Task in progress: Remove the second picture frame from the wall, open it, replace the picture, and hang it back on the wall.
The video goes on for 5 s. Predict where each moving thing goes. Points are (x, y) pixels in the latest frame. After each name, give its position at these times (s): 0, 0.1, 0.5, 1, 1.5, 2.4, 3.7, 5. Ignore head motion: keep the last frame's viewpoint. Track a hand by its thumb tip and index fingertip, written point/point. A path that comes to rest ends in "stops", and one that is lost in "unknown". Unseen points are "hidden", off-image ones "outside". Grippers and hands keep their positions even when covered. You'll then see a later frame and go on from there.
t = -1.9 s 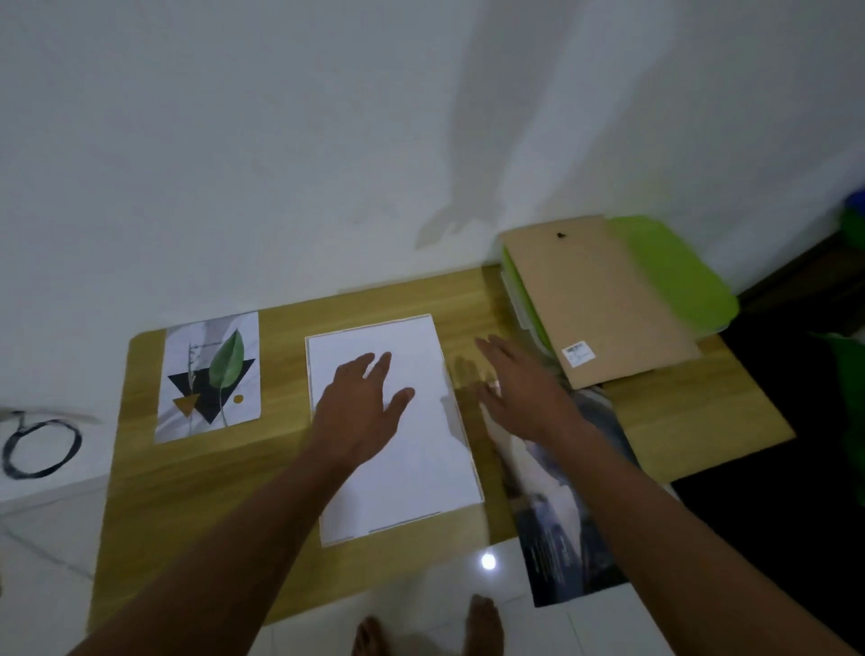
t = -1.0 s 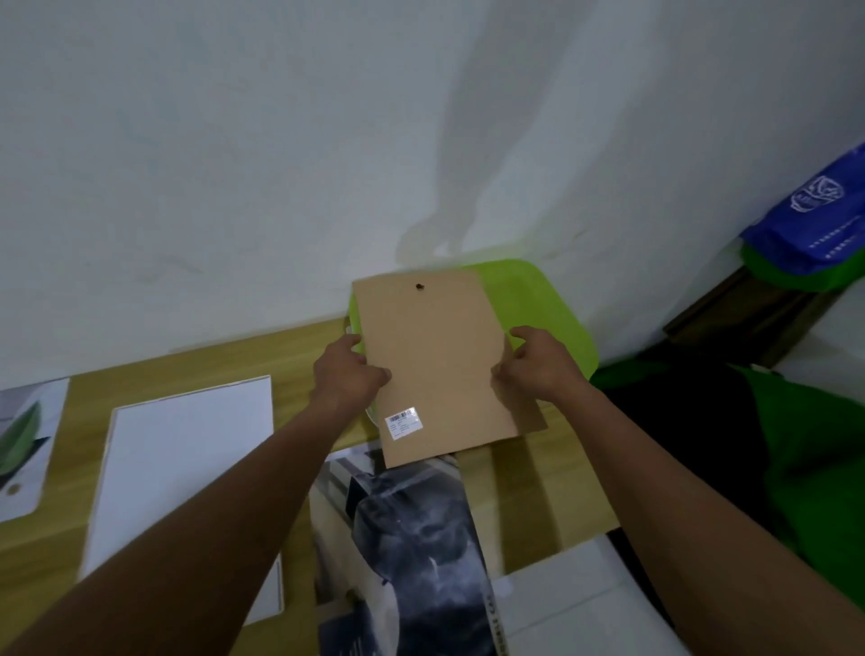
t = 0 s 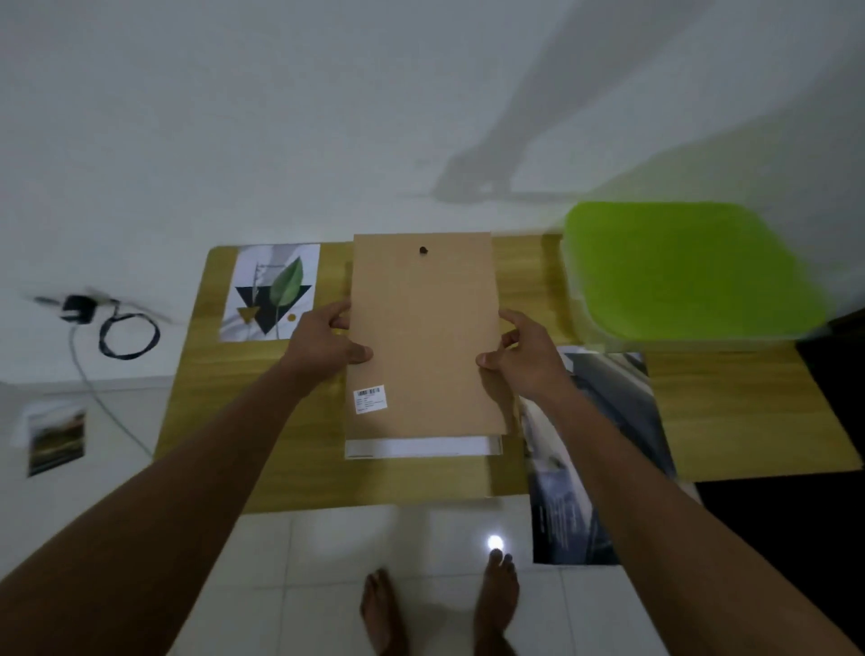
large brown backing board with sticker: (424, 333) (411, 339) (419, 348) (421, 360) (419, 362) (420, 370) (423, 365) hidden
white A4 document frame: (423, 446) (423, 446) (423, 446) (423, 446) (417, 364) (419, 372) (423, 365) (423, 227)
left hand: (370, 357)/(354, 306) (354, 367)/(339, 320) (367, 377)/(360, 334) (373, 381)/(350, 341) (380, 380)/(348, 337) (393, 399)/(358, 335) (383, 371)/(349, 340) (425, 302)/(428, 203)
right hand: (477, 357)/(498, 312) (459, 365)/(481, 320) (472, 373)/(493, 329) (474, 391)/(486, 350) (443, 410)/(485, 341) (445, 421)/(470, 340) (441, 382)/(483, 310) (430, 165)/(471, 145)

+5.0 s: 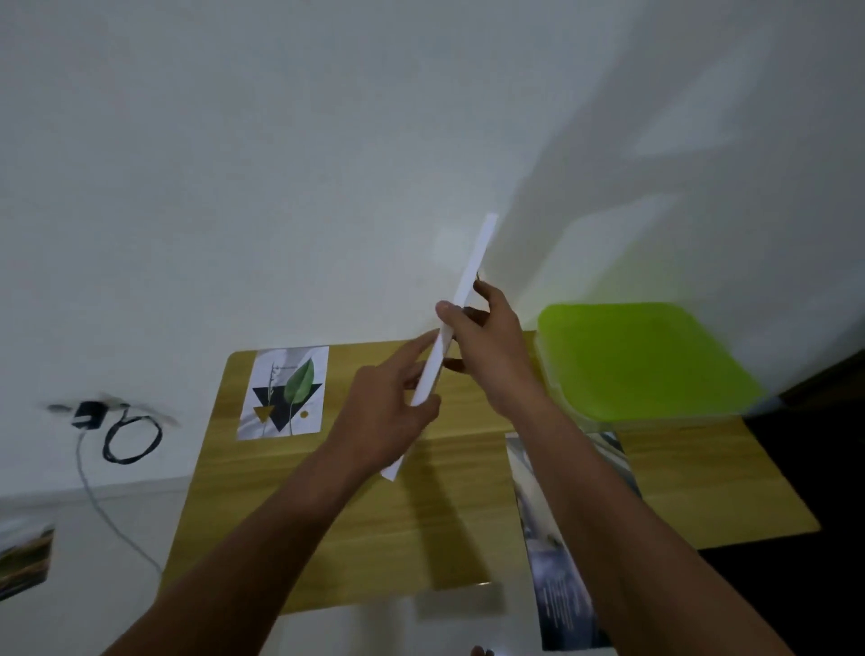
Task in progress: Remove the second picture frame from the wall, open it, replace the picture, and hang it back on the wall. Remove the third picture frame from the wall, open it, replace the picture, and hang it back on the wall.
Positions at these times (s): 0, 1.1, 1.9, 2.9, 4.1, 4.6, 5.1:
white A4 document frame: (441, 346) (508, 49) outside outside stops
left hand: (439, 397)/(439, 326) outside outside outside outside outside outside
right hand: (440, 301)/(465, 281) (641, 0)/outside outside outside outside outside outside

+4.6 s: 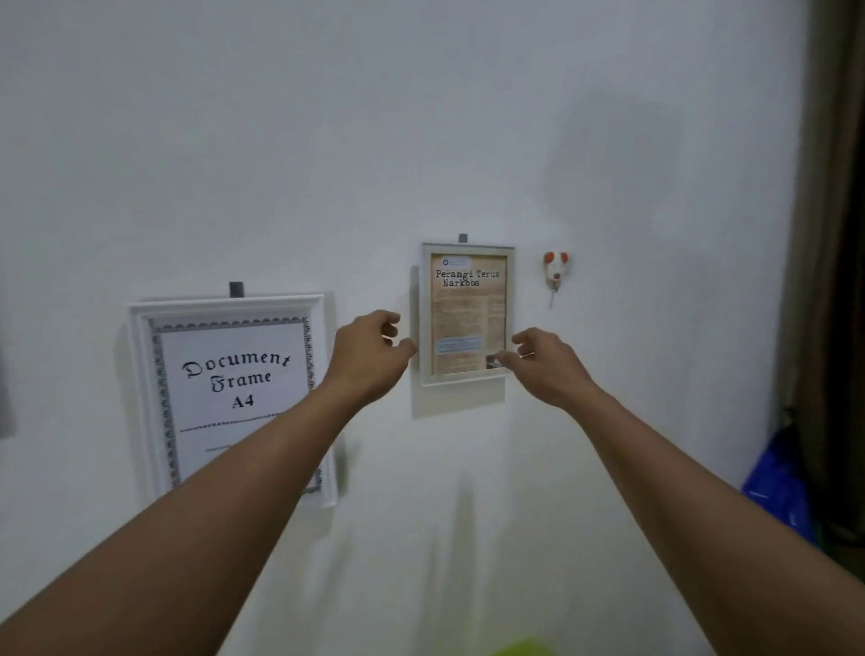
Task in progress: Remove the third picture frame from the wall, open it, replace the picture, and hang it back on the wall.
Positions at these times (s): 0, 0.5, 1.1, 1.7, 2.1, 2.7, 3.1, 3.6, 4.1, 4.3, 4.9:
small grey-white picture frame: (468, 314) (473, 313) (462, 313) (231, 593) outside outside outside outside outside stops
orange 'Perangi Terus Narkoba' page: (468, 314) (472, 313) (462, 313) (233, 593) outside hidden hidden hidden hidden hidden hidden
left hand: (414, 333)/(398, 312) (431, 336)/(425, 287) (406, 333)/(398, 274) outside/(94, 575) outside outside outside outside outside outside outside
right hand: (499, 349)/(514, 337) (510, 325)/(515, 308) (508, 333)/(514, 286) (341, 616)/(355, 512) outside outside outside outside outside outside outside

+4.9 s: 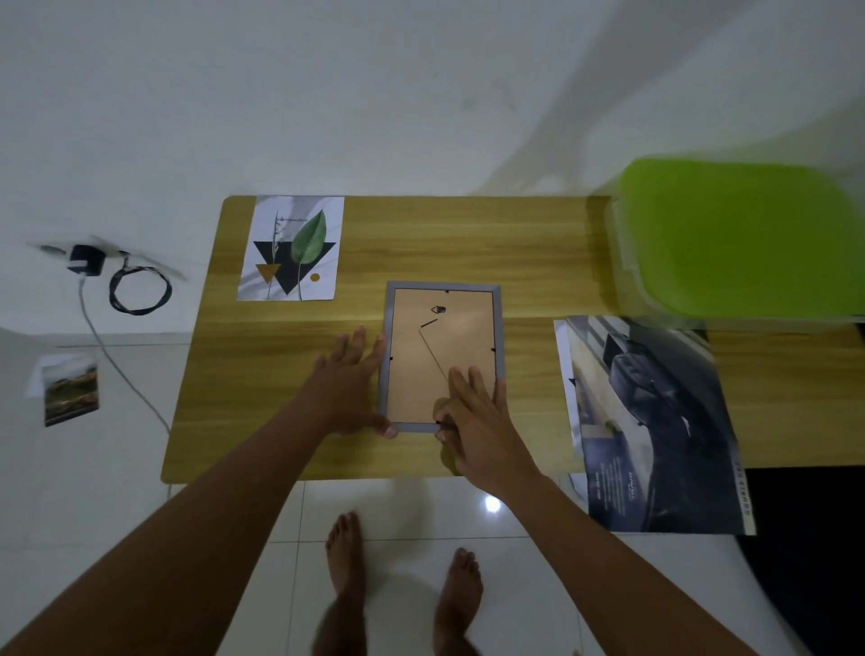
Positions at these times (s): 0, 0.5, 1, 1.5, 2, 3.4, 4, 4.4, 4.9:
right hand: (451, 431)/(444, 410) (445, 430)/(441, 419) (495, 343)/(496, 319) (493, 346)/(496, 318) (460, 298)/(465, 277) (437, 300)/(445, 281) (395, 350)/(434, 301) stops

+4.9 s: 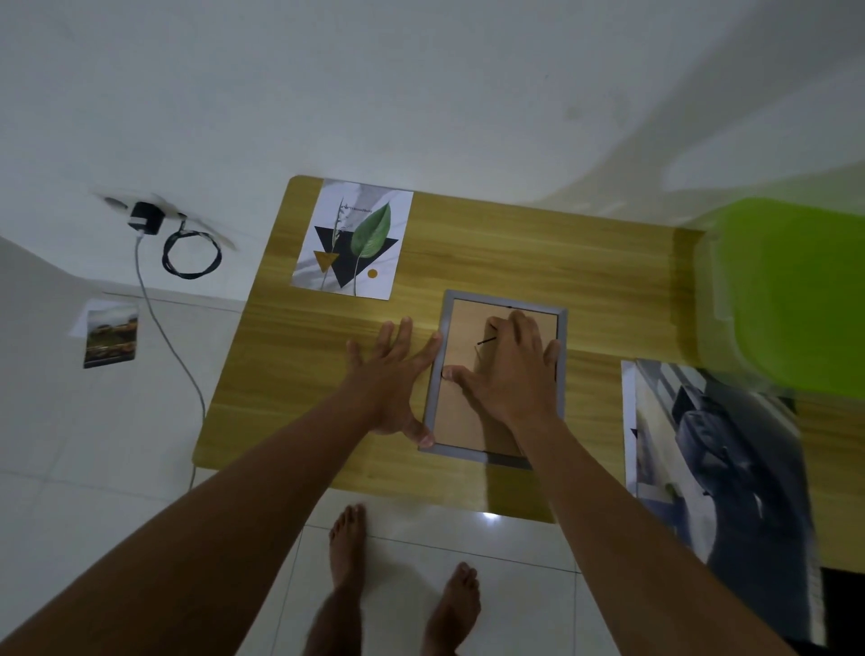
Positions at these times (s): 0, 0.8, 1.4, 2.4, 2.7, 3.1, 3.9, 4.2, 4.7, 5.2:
small brown backing board with stand: (496, 376) (497, 378) (503, 372) (621, 277) stops
orange 'Perangi Terus Narkoba' page: hidden hidden hidden (497, 382) (497, 382) (497, 382) (487, 373) (490, 361) (513, 374) (556, 382)
left hand: (431, 444)/(437, 331) (431, 448)/(440, 332) (438, 391)/(443, 332) (446, 398)/(444, 329) (445, 398)/(442, 329) (445, 398)/(445, 331) (462, 387)/(449, 328) (473, 352)/(468, 329) (502, 330)/(531, 333) (557, 377)/(543, 314)
right hand: (446, 365)/(496, 318) (490, 390)/(521, 372) (507, 373)/(532, 359) (601, 286)/(617, 292) (605, 291)/(624, 284) (506, 365)/(532, 319) (506, 371)/(520, 332) (503, 367)/(529, 326) (542, 336)/(516, 347) (620, 395)/(617, 358)

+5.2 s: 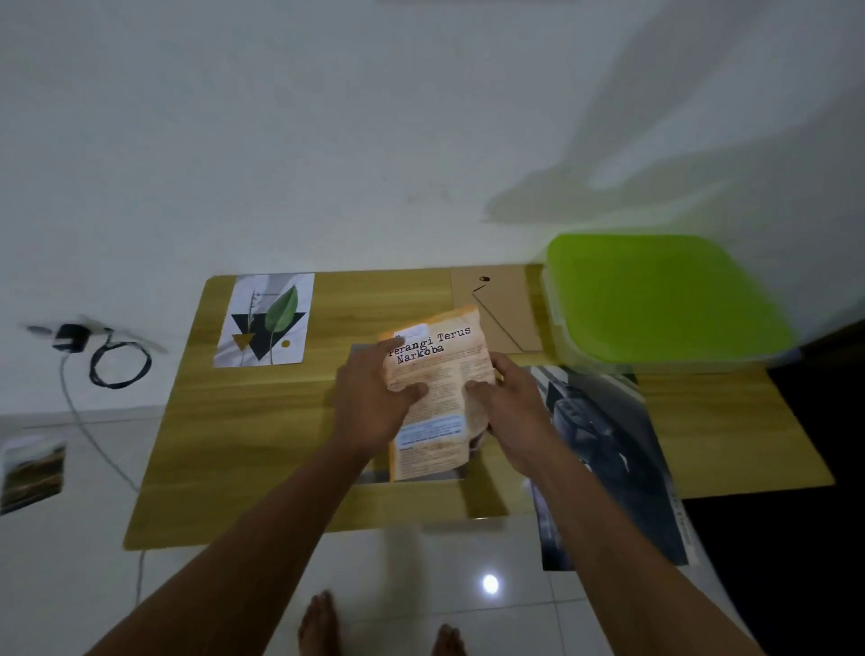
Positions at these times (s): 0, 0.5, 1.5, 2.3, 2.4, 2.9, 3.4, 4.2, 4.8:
orange 'Perangi Terus Narkoba' page: (437, 394) (530, 434) (560, 448) (585, 446) stops
leaf and triangles art print: (265, 319) (265, 319) (265, 319) (265, 319) (265, 319) (253, 321) (228, 331) (267, 327) (396, 407)
left hand: (424, 385)/(405, 340) (501, 432)/(521, 388) (547, 443)/(545, 406) (244, 351)/(239, 338) (229, 338)/(223, 327) (230, 348)/(214, 335) (181, 344)/(178, 320) (233, 322)/(232, 307) (361, 410)/(365, 367)
right hand: (471, 388)/(463, 361) (576, 435)/(582, 388) (593, 440)/(603, 421) (300, 346)/(314, 337) (284, 337)/(300, 332) (260, 342)/(287, 326) (215, 339)/(229, 336) (297, 319)/(288, 284) (433, 407)/(440, 386)

